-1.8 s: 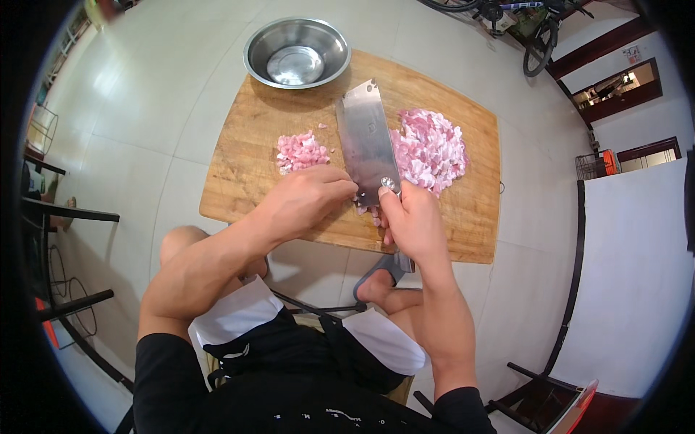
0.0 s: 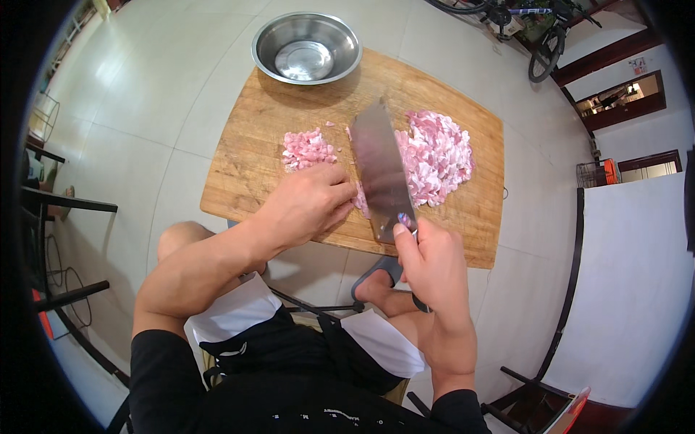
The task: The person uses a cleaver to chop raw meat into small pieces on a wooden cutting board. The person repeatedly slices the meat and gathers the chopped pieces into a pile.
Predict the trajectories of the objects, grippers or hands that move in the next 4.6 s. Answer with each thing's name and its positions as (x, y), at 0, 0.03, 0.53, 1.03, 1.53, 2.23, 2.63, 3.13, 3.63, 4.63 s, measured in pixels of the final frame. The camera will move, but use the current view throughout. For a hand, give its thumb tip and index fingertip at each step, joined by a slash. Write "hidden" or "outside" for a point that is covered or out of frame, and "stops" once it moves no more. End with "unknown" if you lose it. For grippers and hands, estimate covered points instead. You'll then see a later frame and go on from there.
steel cleaver: (383, 174) (380, 176) (368, 181) (377, 140) (370, 182) (376, 186) (373, 191) (366, 163) (369, 183) (393, 146)
left hand: (348, 205)/(350, 196) (348, 207)/(349, 198) (348, 207)/(347, 200) (354, 201)/(349, 192) (354, 208)/(343, 201) (353, 204)/(338, 200) (348, 204)/(340, 201) (352, 204)/(346, 200) (347, 203)/(338, 199) (349, 190)/(340, 186)
right hand: (397, 227)/(405, 245) (396, 231)/(405, 249) (383, 233)/(393, 251) (385, 187)/(389, 210) (393, 238)/(406, 254) (398, 242)/(410, 259) (396, 249)/(407, 264) (385, 212)/(395, 230) (391, 239)/(401, 259) (409, 195)/(404, 212)

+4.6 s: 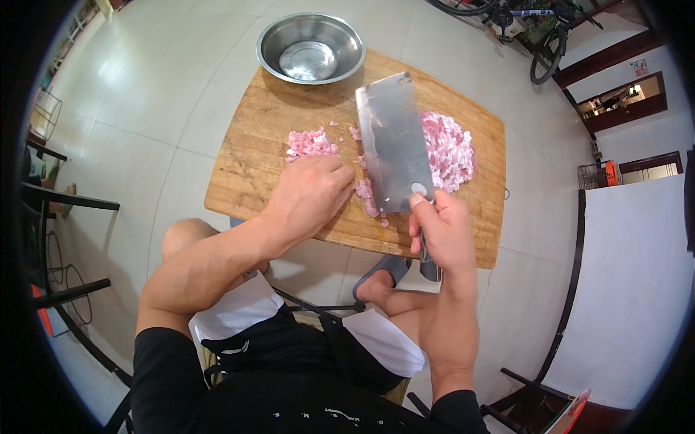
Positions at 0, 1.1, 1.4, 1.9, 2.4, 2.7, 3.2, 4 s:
steel cleaver: (395, 146) (390, 158) (352, 152) (329, 142) (353, 149) (345, 171) (401, 161) (446, 150)
small portion of raw meat pieces: (364, 192) (368, 162) (342, 148) (332, 148) hidden hidden hidden hidden
left hand: (352, 190)/(343, 186) (361, 204)/(364, 194) (335, 171)/(336, 163) (326, 163)/(329, 156) (307, 115)/(304, 128) (317, 122)/(315, 136) (322, 127)/(322, 122) (392, 175)/(393, 154)
right hand: (411, 195)/(406, 212) (401, 210)/(410, 228) (357, 207)/(374, 223) (349, 206)/(357, 202) (371, 186)/(357, 196) (370, 206)/(362, 221) (430, 209)/(419, 217) (455, 201)/(448, 203)

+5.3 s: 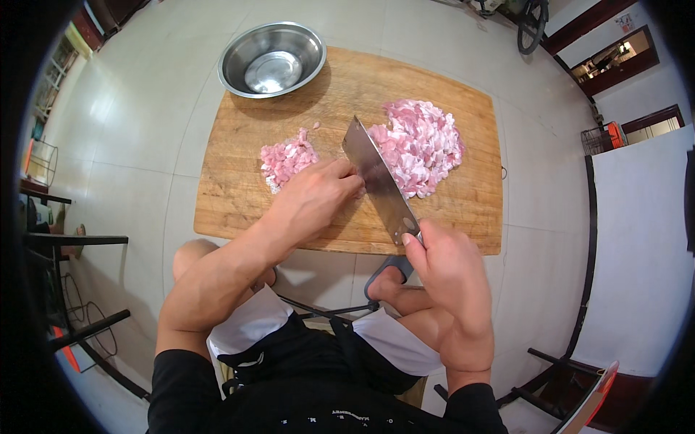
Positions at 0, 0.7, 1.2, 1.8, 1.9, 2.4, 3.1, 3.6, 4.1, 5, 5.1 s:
steel cleaver: (380, 182) (375, 142) (379, 186) (362, 160) (361, 149) (371, 153) (370, 180) (361, 137) (374, 169) (357, 144) (359, 137)
right hand: (408, 236)/(421, 244) (398, 197)/(409, 209) (411, 240)/(425, 246) (385, 217)/(400, 223) (383, 204)/(398, 210) (395, 213)/(409, 225) (394, 238)/(410, 246) (380, 182)/(394, 194) (400, 221)/(414, 234) (376, 190)/(390, 203) (379, 183)/(392, 200)

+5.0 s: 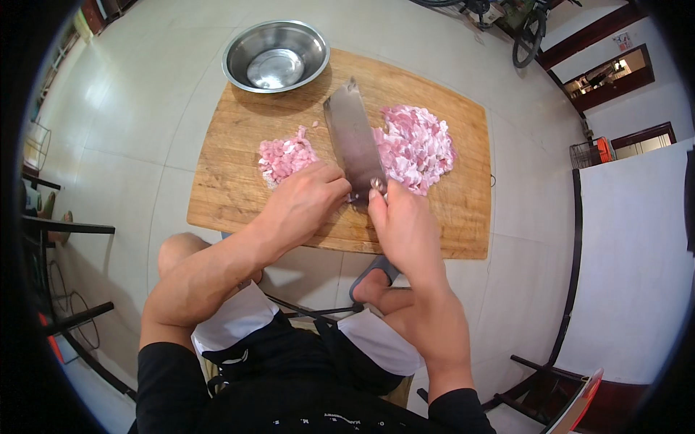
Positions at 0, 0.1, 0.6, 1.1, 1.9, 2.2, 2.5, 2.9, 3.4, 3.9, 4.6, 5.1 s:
steel cleaver: (355, 145) (357, 139) (365, 172) (364, 188) (353, 173) (346, 158) (355, 145) (360, 172) (358, 182) (355, 174) (370, 145) (357, 177)
small portion of raw meat pieces: (351, 199) (350, 197) (348, 194) (347, 198) (344, 194) (343, 195) (346, 195) hidden hidden hidden (349, 183) (339, 185)
left hand: (341, 202)/(340, 193) (343, 203)/(344, 193) (340, 200)/(339, 191) (337, 203)/(337, 196) (340, 194)/(337, 187) (338, 201)/(336, 194) (338, 203)/(338, 193) (338, 206)/(338, 194) (332, 208)/(335, 199) (337, 208)/(334, 204) (333, 196)/(335, 189) (327, 200)/(332, 189)
right hand: (371, 190)/(384, 205) (374, 185)/(386, 202) (388, 224)/(403, 242) (387, 244)/(403, 257) (375, 225)/(389, 239) (366, 209)/(380, 222) (375, 189)/(385, 205) (382, 223)/(395, 239) (379, 233)/(391, 248) (372, 226)/(384, 242) (384, 196)/(392, 214) (380, 227)/(394, 243)

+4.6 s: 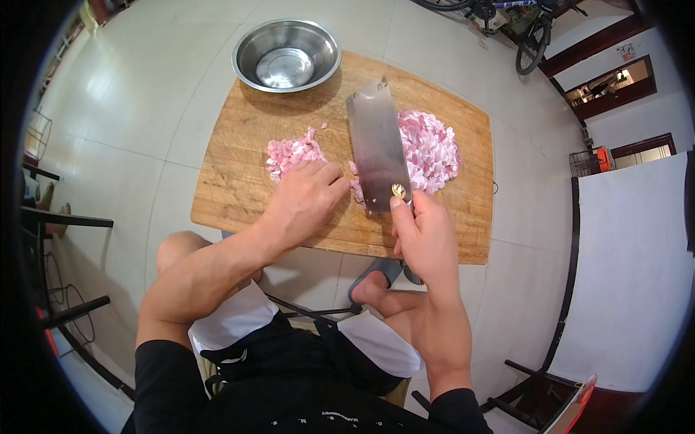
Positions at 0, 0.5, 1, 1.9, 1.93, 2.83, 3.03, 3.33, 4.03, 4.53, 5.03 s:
steel cleaver: (378, 149) (364, 180) (358, 179) (365, 176) (365, 178) (355, 161) (357, 155) (386, 141) (369, 160) (321, 149) (360, 132)
small portion of raw meat pieces: (355, 186) (345, 188) (345, 189) (345, 193) (345, 193) (352, 189) (353, 189) (356, 188) (363, 193) (323, 164) hidden
left hand: (339, 198)/(340, 191) (332, 202)/(338, 191) (335, 201)/(335, 195) (332, 201)/(337, 191) (332, 201)/(337, 191) (339, 206)/(339, 201) (338, 200)/(338, 196) (336, 191)/(337, 185) (360, 206)/(355, 191) (317, 184)/(318, 165) (290, 114)/(303, 109)
right hand: (391, 200)/(397, 218) (386, 231)/(398, 247) (378, 232)/(384, 250) (384, 229)/(396, 248) (384, 230)/(396, 250) (373, 208)/(384, 222) (376, 200)/(384, 216) (406, 194)/(402, 207) (377, 218)/(391, 232) (328, 206)/(340, 211) (389, 183)/(374, 189)

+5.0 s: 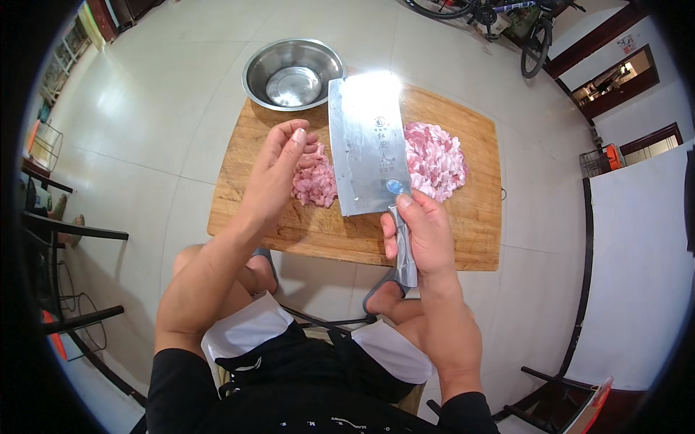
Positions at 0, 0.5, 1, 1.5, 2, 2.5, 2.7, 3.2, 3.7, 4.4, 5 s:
steel cleaver: (368, 146) (361, 148) (385, 141) (435, 137) (426, 163) (427, 160) (424, 155) (461, 137) (433, 152) (413, 170) (404, 194)
small portion of raw meat pieces: hidden hidden hidden hidden (391, 168) (392, 177) (391, 180) (400, 183) (401, 189) (399, 195) (382, 202)
left hand: (301, 131)/(313, 126) (306, 134)/(350, 150) (315, 143)/(336, 161) (347, 210)/(343, 165) (379, 176)/(385, 149) (380, 197)/(384, 177) (379, 206)/(385, 180) (389, 201)/(392, 188) (386, 211)/(399, 190) (389, 217)/(389, 205) (377, 209)/(374, 203)
right hand: (398, 194)/(384, 201) (394, 193)/(378, 197) (408, 182)/(396, 190) (450, 183)/(438, 192) (440, 211)/(442, 229) (438, 215)/(437, 219) (435, 218)/(431, 209) (452, 206)/(450, 203) (435, 215)/(435, 223) (428, 230)/(432, 233) (424, 248)/(434, 257)

